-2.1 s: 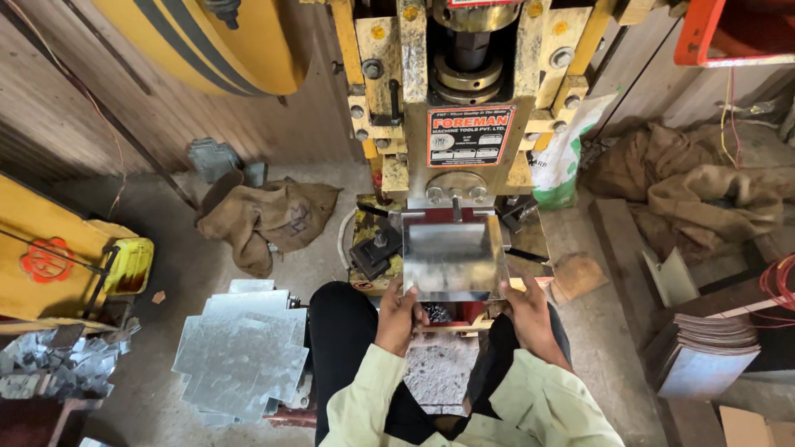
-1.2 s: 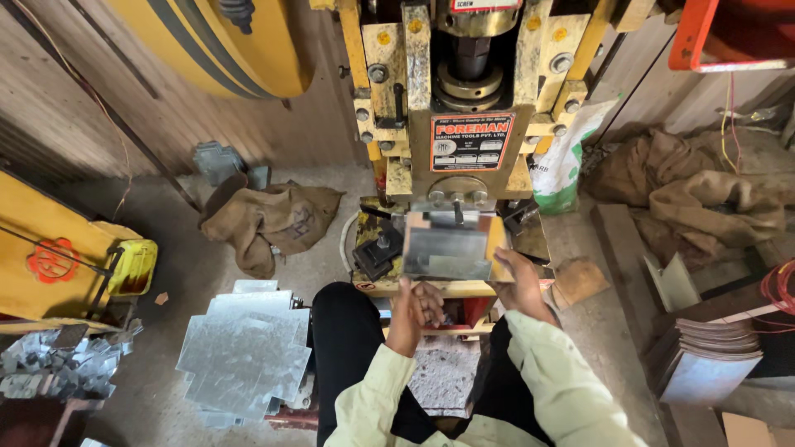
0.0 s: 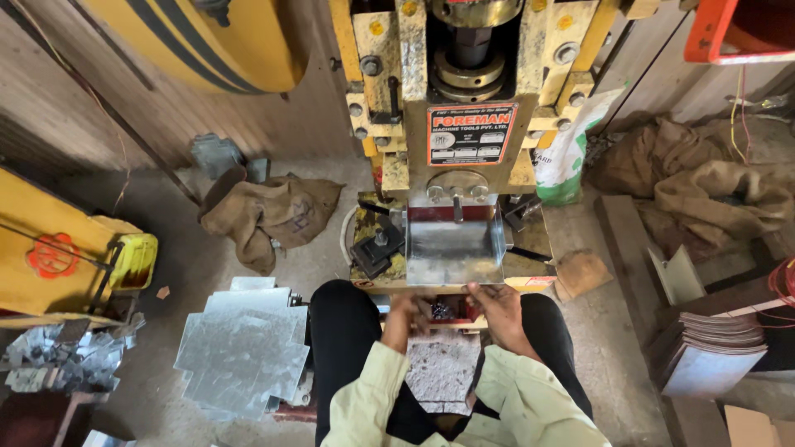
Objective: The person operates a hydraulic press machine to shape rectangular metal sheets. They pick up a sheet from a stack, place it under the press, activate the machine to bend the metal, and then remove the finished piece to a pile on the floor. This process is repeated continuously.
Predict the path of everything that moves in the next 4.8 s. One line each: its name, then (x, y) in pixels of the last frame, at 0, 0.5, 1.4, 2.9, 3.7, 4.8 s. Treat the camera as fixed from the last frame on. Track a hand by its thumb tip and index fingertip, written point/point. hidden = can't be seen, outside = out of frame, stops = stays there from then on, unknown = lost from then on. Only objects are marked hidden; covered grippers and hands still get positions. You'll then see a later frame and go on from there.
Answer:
galvanized metal sheet: (455, 250) (455, 250) (455, 243) (451, 290) hidden hidden
galvanized metal sheet: (242, 356) (242, 356) (242, 356) (242, 356) (242, 356) (387, 315)
left hand: (415, 301)/(430, 291) (453, 284)/(454, 280) (423, 280)/(409, 253) (426, 323)/(415, 299) (290, 387)/(273, 389) (347, 352)/(359, 332)
right hand: (473, 285)/(470, 283) (485, 290)/(475, 291) (478, 273)/(499, 237) (518, 279)/(502, 276) (392, 379)/(378, 378) (501, 336)/(481, 317)

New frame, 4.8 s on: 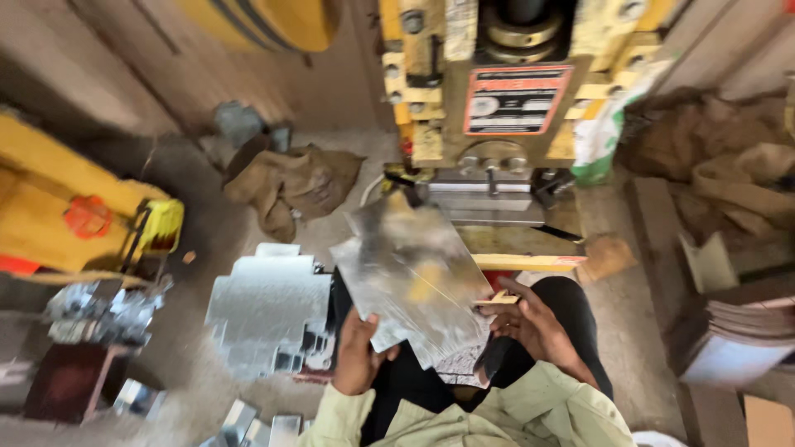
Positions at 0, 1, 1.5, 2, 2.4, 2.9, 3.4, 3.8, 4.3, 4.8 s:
galvanized metal sheet: (410, 279) (479, 241) (486, 218) (481, 223) (484, 225) (491, 240) (485, 231) (487, 228) (509, 221) (484, 223)
left hand: (371, 313)/(382, 295) (428, 260)/(439, 257) (408, 252)/(433, 244) (425, 251)/(449, 249) (453, 277)/(478, 266) (443, 256)/(444, 252) (439, 259)/(444, 254) (418, 248)/(445, 254) (439, 248)/(460, 244) (445, 254)/(438, 235)
right hand: (522, 305)/(502, 287) (547, 258)/(531, 247) (574, 244)/(527, 247) (546, 220)/(528, 217) (517, 300)/(503, 291) (547, 274)/(546, 257) (549, 247)/(527, 255) (572, 238)/(529, 247) (547, 237)/(540, 227) (506, 256)/(496, 262)

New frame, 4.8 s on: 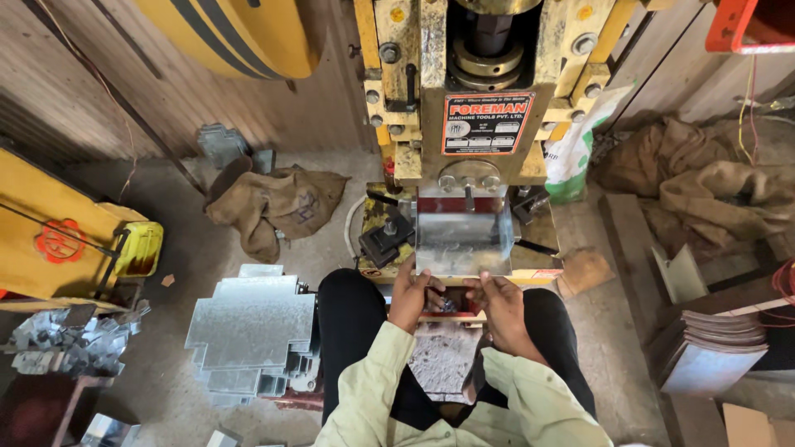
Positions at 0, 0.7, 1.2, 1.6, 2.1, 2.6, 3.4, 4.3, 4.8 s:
galvanized metal sheet: (462, 242) (459, 227) (461, 295) (462, 243) (462, 233) (464, 226) (461, 258) hidden hidden
galvanized metal sheet: (252, 324) (252, 324) (252, 324) (252, 324) (252, 324) (252, 324) (252, 324) (252, 324) (249, 346)
left hand: (425, 274)/(418, 254) (453, 242)/(462, 262) (404, 270)/(424, 275) (429, 288)/(415, 253) (430, 259)/(416, 233) (430, 253)/(406, 232) (431, 307)/(412, 281) (274, 303)/(250, 288) (231, 389)/(229, 399)
right hand: (484, 275)/(475, 280) (504, 274)/(481, 278) (527, 266)/(506, 253) (497, 261)/(509, 247) (491, 258)/(509, 233) (491, 253)/(511, 237) (506, 266)/(516, 258) (399, 346)/(388, 347) (424, 337)/(413, 338)

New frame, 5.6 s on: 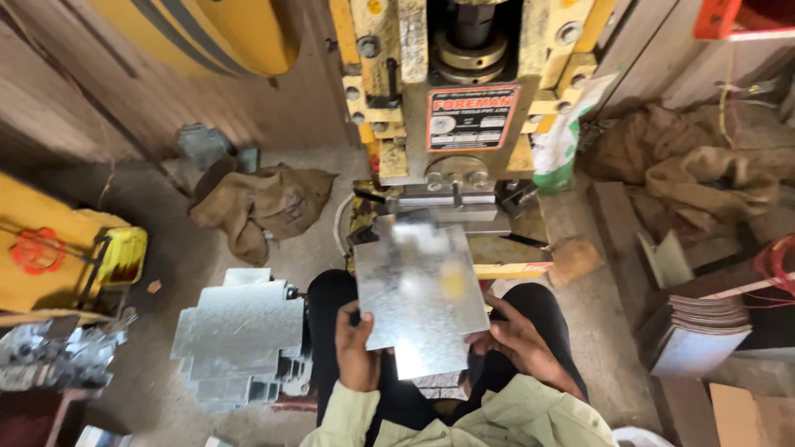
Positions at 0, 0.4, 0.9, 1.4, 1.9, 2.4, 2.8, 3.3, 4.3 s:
galvanized metal sheet: (420, 294) (457, 263) (459, 252) (463, 246) (475, 240) (454, 265) (456, 246) (457, 245) (480, 242)
left hand: (369, 313)/(364, 301) (413, 293)/(418, 292) (413, 277)/(421, 267) (391, 264)/(415, 277) (403, 265)/(425, 258) (422, 299)/(421, 272) (409, 284)/(416, 276) (397, 273)/(416, 278) (430, 274)/(433, 260)
right hand: (497, 324)/(481, 299) (515, 293)/(509, 277) (514, 274)/(511, 252) (537, 259)/(513, 266) (520, 248)/(506, 247) (513, 292)/(520, 272) (499, 277)/(503, 256) (517, 250)/(503, 251) (496, 272)/(497, 268)

